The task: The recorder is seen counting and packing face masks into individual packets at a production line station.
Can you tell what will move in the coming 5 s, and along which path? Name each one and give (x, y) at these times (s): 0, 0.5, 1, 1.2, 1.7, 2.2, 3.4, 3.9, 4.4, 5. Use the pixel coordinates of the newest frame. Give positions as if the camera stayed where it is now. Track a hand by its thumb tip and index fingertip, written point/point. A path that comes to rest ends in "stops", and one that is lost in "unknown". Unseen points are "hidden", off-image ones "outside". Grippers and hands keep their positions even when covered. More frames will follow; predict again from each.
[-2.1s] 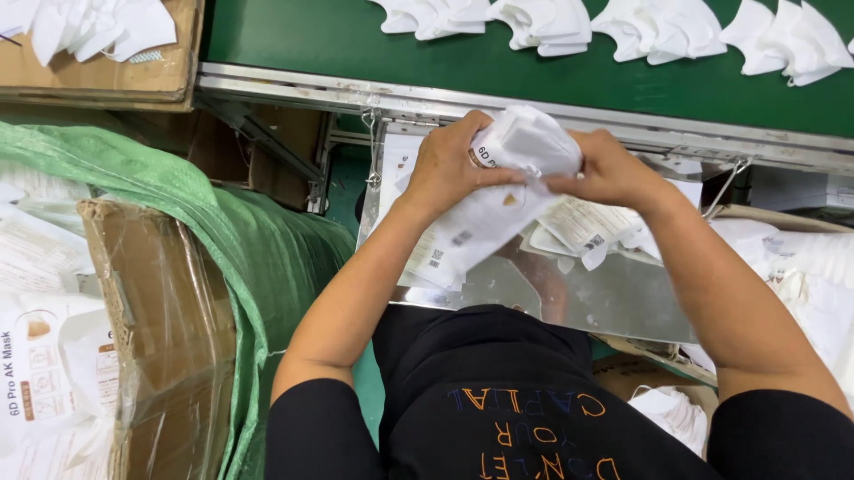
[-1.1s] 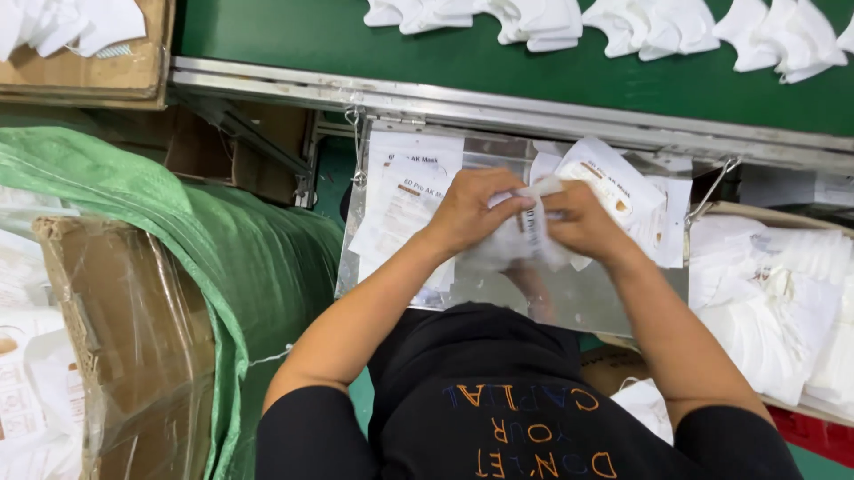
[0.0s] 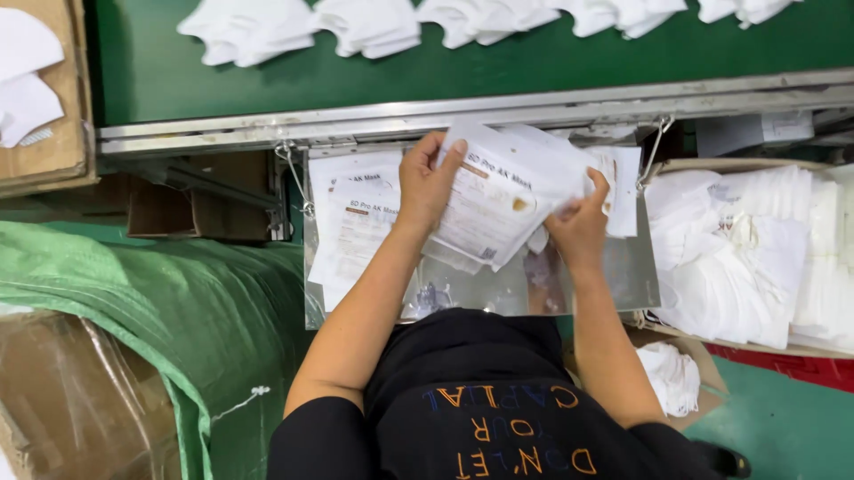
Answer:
printed white mask packet: (494, 193) (518, 181) (466, 153) stops
bunch of filled mask packets: (600, 184) (573, 147) stops
stack of white face masks: (374, 24) (374, 24) outside (352, 23) (298, 44) outside (359, 35) outside (403, 20) (394, 55)
left hand: (461, 144)/(463, 143) (526, 203)/(520, 178) (273, 52)/(269, 55) (219, 10)/(168, 7) (287, 42)/(281, 55) (447, 66)/outside (383, 69)/outside (311, 83)/(283, 59) (422, 82)/outside (411, 91)/(391, 41)
right hand: (539, 206)/(574, 186) (604, 88)/(645, 54) (521, 5)/outside (465, 32)/outside (379, 34)/(380, 11) (440, 75)/outside (370, 61)/(364, 20) outside (418, 38)/(429, 6) (421, 104)/(412, 45)

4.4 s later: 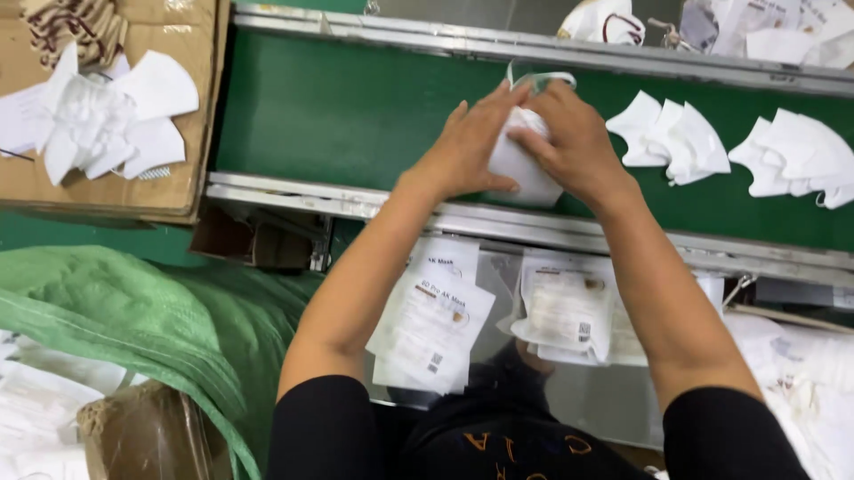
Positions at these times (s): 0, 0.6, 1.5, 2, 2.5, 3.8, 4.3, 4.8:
stack of white face masks: (526, 155) (503, 170) (486, 230) (531, 354) (551, 261) (515, 268) hidden hidden
printed white mask packet: (434, 327) (434, 327) (450, 316) (445, 291) (461, 307) (492, 319) (527, 305) (500, 335)
left hand: (513, 188)/(525, 88) (494, 186)/(487, 140) (447, 295)/(444, 288) (481, 276)/(471, 266) (489, 291)/(493, 285) (503, 303)/(490, 263) (523, 304)/(512, 281) (504, 296)/(496, 291)
right hand: (516, 147)/(533, 122) (503, 200)/(506, 147) (474, 270)/(478, 210) (549, 313)/(519, 297) (572, 267)/(552, 222) (534, 308)/(517, 286) (533, 303)/(524, 287) (501, 309)/(513, 296)

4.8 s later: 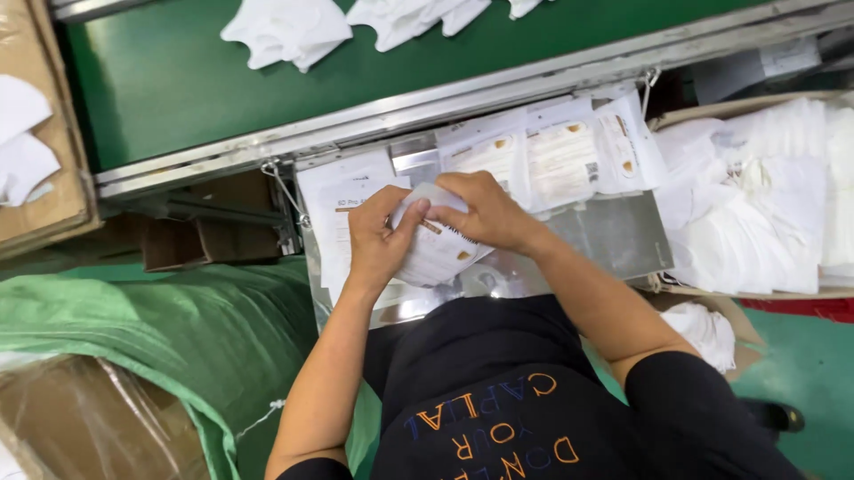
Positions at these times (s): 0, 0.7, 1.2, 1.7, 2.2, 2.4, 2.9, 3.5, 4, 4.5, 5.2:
printed white mask packet: (487, 160) (505, 175) hidden hidden hidden hidden hidden hidden hidden hidden hidden
bunch of filled mask packets: (580, 153) (588, 134) (319, 236) outside hidden hidden hidden hidden hidden hidden hidden
printed white mask packet: (435, 240) (540, 110) (277, 167) hidden hidden hidden hidden hidden hidden hidden hidden
stack of white face masks: (407, 16) (407, 16) (407, 16) (407, 16) (407, 16) (332, 66) (300, 73) (350, 91) (424, 84) (425, 92) (435, 67)
left hand: (425, 202)/(418, 200) (504, 148)/(455, 155) (300, 231)/(220, 212) outside (159, 56)/(99, 56) (184, 65)/(111, 68) (228, 55)/(210, 96) (338, 84)/(338, 84) (422, 115)/(394, 49) (424, 130)/(392, 43) (302, 101)/(271, 83)
right hand: (429, 215)/(440, 200) (583, 142)/(607, 120) (384, 248)/(359, 223) (198, 267)/(182, 241) (561, 52)/(612, 7) (532, 9)/outside (336, 55)/(347, 8) (357, 152)/(353, 77) (415, 119)/outside (418, 115)/(423, 18) (412, 43)/(419, 32)

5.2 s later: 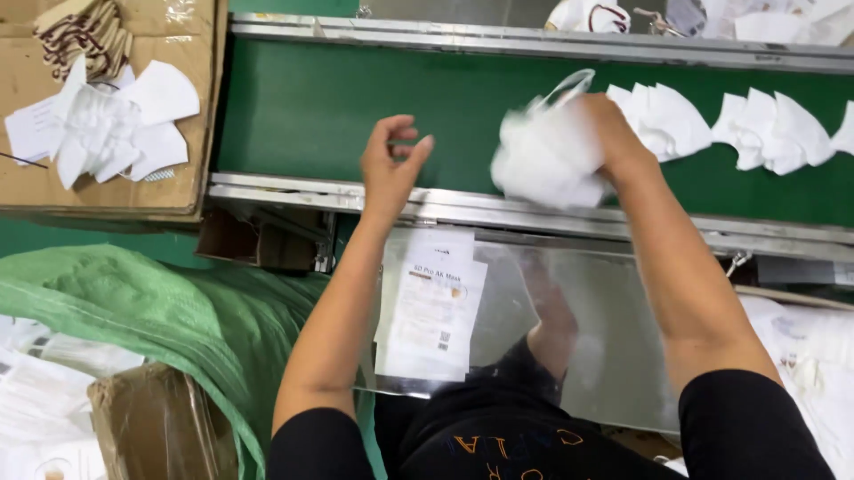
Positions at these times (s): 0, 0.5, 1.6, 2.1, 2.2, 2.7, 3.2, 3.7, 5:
stack of white face masks: (550, 153) (534, 254) (518, 342) (520, 328) (500, 305) (542, 330) (576, 323) (543, 305) (526, 262)
printed white mask packet: (435, 313) (435, 313) (435, 313) (435, 313) (435, 313) (435, 313) (433, 311) (504, 351) (503, 330)
single white face mask: hidden hidden hidden (570, 312) (603, 308) hidden hidden hidden hidden
left hand: (428, 142)/(408, 119) (460, 201)/(450, 163) (510, 349)/(516, 297) (523, 330)/(515, 287) (503, 304)/(491, 272) (533, 341)/(544, 287) (455, 271)/(456, 254) (518, 319)/(529, 305) (544, 314)/(542, 307)
right hand: (544, 131)/(550, 123) (540, 223)/(543, 221) (493, 345)/(521, 282) (585, 317)/(588, 317) (632, 309)/(634, 313) (518, 331)/(544, 286) (584, 307)/(592, 275) (542, 311)/(544, 262) (536, 253)/(536, 222)

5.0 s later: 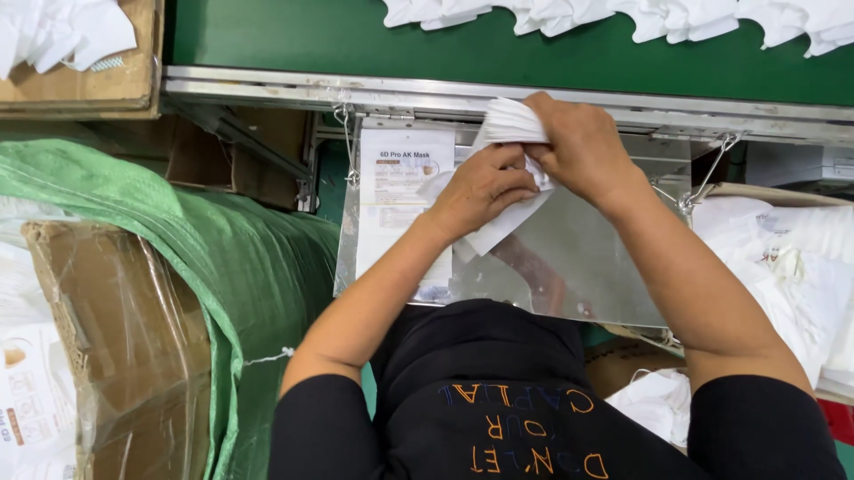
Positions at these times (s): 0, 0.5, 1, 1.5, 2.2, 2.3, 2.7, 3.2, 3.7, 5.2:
stack of white face masks: (515, 127) (542, 132) (518, 166) (516, 194) hidden hidden hidden hidden hidden hidden
printed white mask packet: (491, 216) (481, 214) (477, 227) (500, 234) (509, 219) (497, 221) (491, 240) (639, 205) stops
stack of white face masks: (560, 13) (560, 13) (560, 13) (560, 13) (560, 13) (560, 13) (560, 13) (560, 13) (560, 13) outside
left hand: (532, 201)/(531, 194) (529, 205)/(530, 192) (517, 206)/(493, 162) (517, 215)/(502, 188) (499, 198)/(496, 192) (497, 196)/(490, 189) (490, 197)/(483, 191) (423, 218)/(417, 216) (279, 113)/(285, 108) (454, 25)/outside
right hand: (525, 145)/(526, 109) (557, 183)/(535, 131) (538, 204)/(523, 177) (539, 223)/(521, 204) (543, 189)/(528, 175) (503, 205)/(507, 190) (528, 246)/(528, 237) (469, 206)/(464, 213) (463, 197)/(461, 202) (486, 72)/outside

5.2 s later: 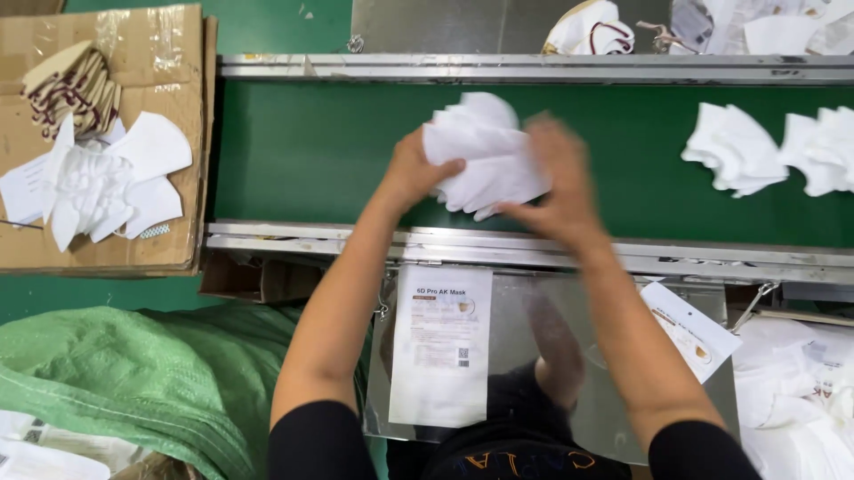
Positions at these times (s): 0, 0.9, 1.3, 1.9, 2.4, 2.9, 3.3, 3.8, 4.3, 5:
stack of white face masks: (483, 155) (485, 222) (556, 215) (565, 384) (529, 395) (558, 351) (560, 355) outside (565, 339) (587, 355)
printed white mask packet: (443, 340) (443, 340) (443, 340) (443, 340) (443, 340) (443, 334) (507, 398) (500, 366) (528, 388) (526, 401)
left hand: (462, 165)/(454, 136) (478, 192)/(468, 154) (429, 199)/(407, 176) (506, 353)/(505, 307) (504, 352)/(522, 313) (432, 284)/(426, 273) (494, 343)/(496, 336) (515, 331)/(519, 320) (541, 334)/(546, 326) (547, 355)/(553, 328)
right hand: (498, 211)/(531, 126) (463, 213)/(476, 142) (542, 181)/(552, 167) (521, 358)/(529, 298) (505, 371)/(533, 316) (565, 301)/(562, 272) (517, 328)/(521, 277) (617, 414)/(589, 385) (538, 289)/(539, 248) (577, 336)/(550, 292)

